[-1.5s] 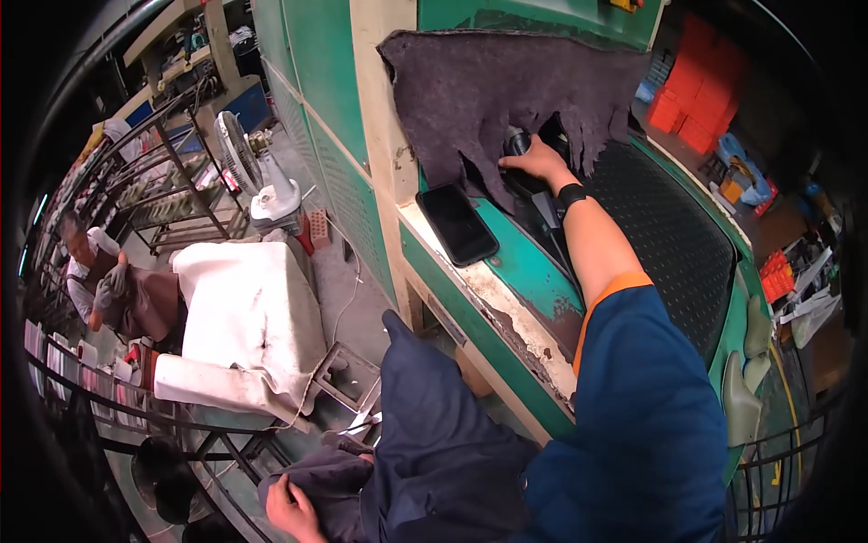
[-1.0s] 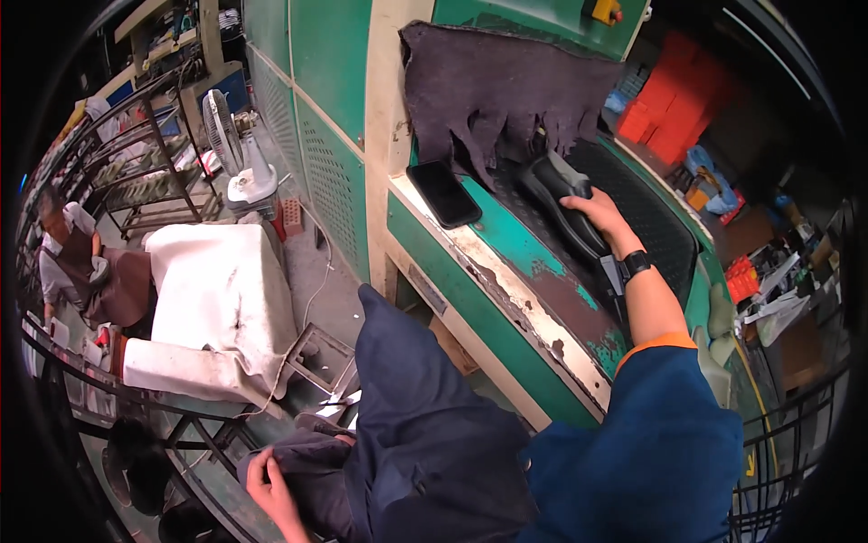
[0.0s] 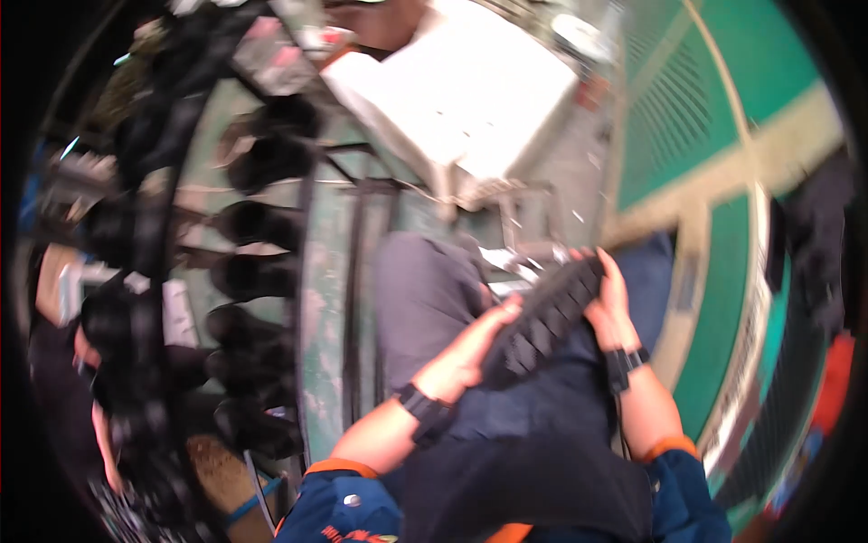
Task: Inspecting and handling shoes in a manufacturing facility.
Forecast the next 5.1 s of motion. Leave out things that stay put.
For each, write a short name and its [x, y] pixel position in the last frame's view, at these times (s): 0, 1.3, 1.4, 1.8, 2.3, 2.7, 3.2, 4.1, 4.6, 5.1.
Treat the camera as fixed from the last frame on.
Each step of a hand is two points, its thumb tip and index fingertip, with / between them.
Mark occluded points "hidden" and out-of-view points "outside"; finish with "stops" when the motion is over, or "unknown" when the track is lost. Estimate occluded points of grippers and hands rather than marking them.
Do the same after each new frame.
black leather shoe: [542, 323] [509, 330] [509, 332] [512, 325] [523, 323] [523, 330] [379, 310] [307, 531] [261, 531] [261, 531]
olive green shoe last: hidden hidden hidden hidden hidden hidden [478, 83] [432, 98] stops
left hand: [518, 312]/[544, 306] [542, 243]/[556, 256] [541, 243]/[555, 256] [527, 244]/[547, 256] [506, 324]/[520, 313] [494, 362]/[501, 302] [359, 379]/[369, 296] [324, 463]/[319, 471] [302, 487]/[290, 477] [434, 274]/[438, 259]
right hand: [601, 251]/[582, 250] [541, 251]/[525, 260] [542, 251]/[526, 260] [565, 224]/[543, 242] [567, 204]/[534, 215] [549, 229]/[534, 233] [546, 127]/[518, 127] [439, 299]/[420, 306] [474, 273]/[464, 280] [509, 263]/[523, 263]

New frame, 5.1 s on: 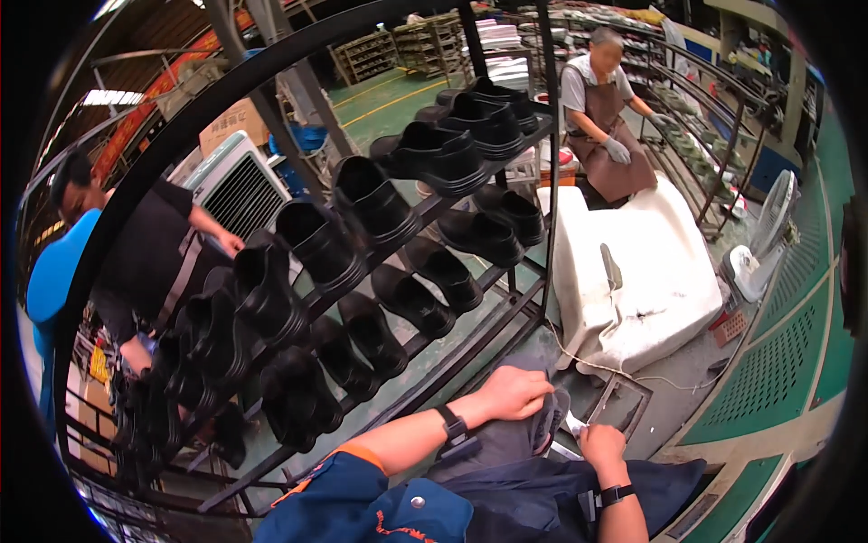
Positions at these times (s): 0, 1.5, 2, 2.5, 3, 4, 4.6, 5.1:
right hand: [584, 430]/[592, 437] [596, 423]/[609, 430] [597, 423]/[609, 430] [596, 423]/[609, 430] [594, 423]/[607, 431] [585, 428]/[601, 435] stops

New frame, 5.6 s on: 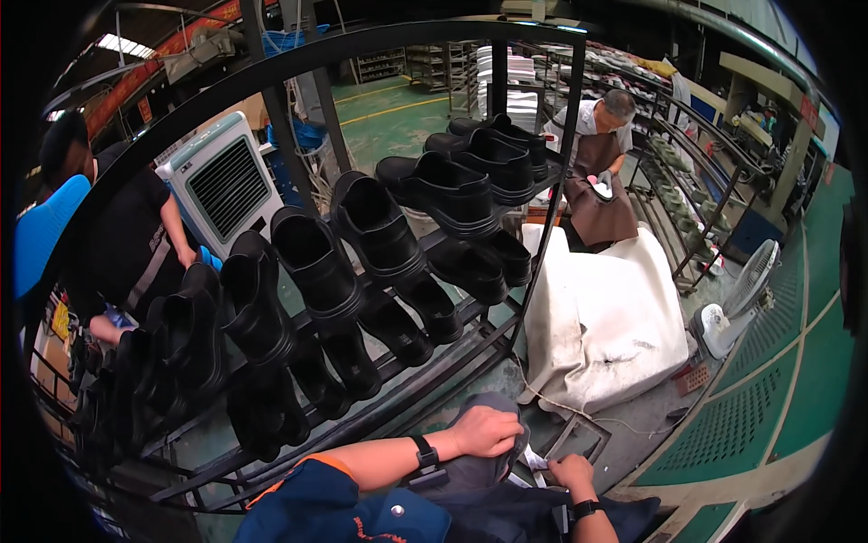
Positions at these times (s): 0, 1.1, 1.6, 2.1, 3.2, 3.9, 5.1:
black leather shoe: hidden hidden hidden hidden [537, 508] [520, 506] [515, 513]
left hand: [512, 440]/[517, 434] [519, 442]/[524, 435] [541, 444]/[552, 439] [646, 535]/[670, 512] [543, 502]/[534, 482] [577, 473]/[576, 481] [573, 462]/[571, 465]

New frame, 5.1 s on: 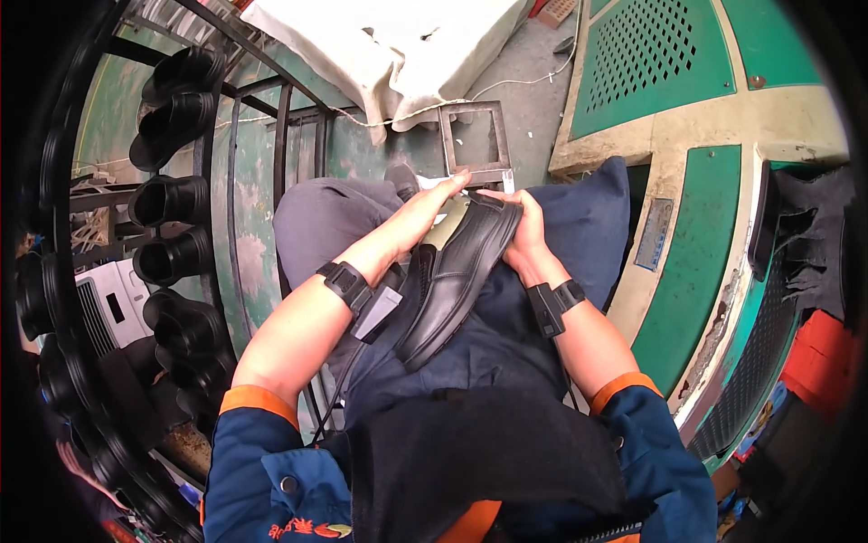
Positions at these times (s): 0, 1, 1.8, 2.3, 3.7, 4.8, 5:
black leather shoe: [457, 281] [446, 274] [446, 289] [444, 275] [257, 255] [301, 371] [299, 420]
olive green shoe last: [446, 224] hidden hidden hidden [390, 106] hidden hidden
left hand: [459, 180]/[468, 176] [453, 157]/[482, 176] [465, 182]/[485, 194] [455, 179]/[481, 191] [254, 373]/[283, 267] [326, 392]/[319, 365] [288, 414]/[294, 402]
right hand: [509, 195]/[474, 192] [474, 182]/[453, 186] [474, 205]/[454, 209] [500, 171]/[467, 185] [483, 118]/[433, 107] [372, 272]/[342, 258] [418, 211]/[393, 218]

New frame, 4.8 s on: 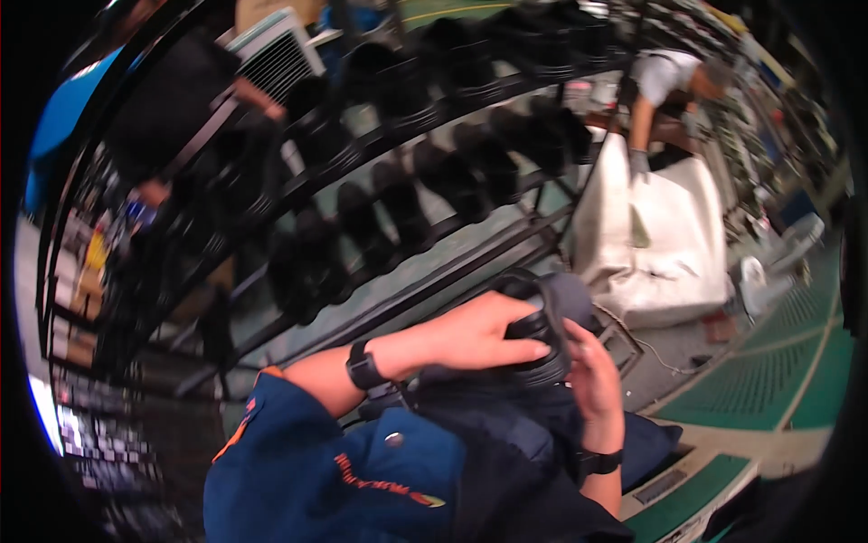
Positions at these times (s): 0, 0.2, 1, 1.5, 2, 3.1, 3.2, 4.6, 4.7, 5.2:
black leather shoe: [532, 333] [476, 347] [255, 283] hidden hidden hidden hidden hidden hidden hidden
left hand: [535, 354]/[534, 342] [489, 337]/[485, 338] [293, 312]/[286, 291] [569, 288]/[573, 282] [569, 282]/[571, 279] stops
right hand: [585, 343]/[564, 323] [608, 347]/[586, 338] [616, 347]/[600, 340] [688, 356]/[675, 349] [653, 462]/[660, 448] [634, 470]/[641, 450] stops

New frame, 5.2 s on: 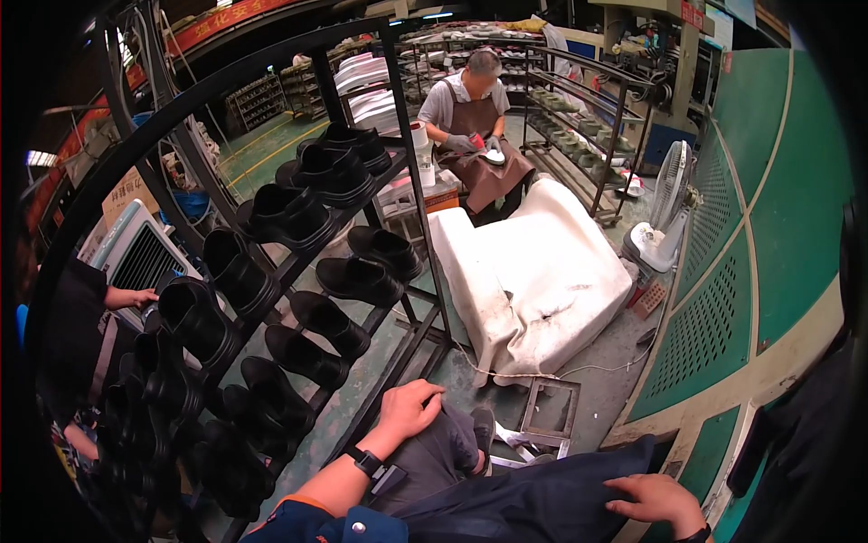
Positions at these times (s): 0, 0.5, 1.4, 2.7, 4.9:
left hand: [438, 398]/[441, 392] [438, 397]/[442, 392] [438, 397]/[441, 392] [436, 396]/[438, 391] [452, 388]/[455, 382]

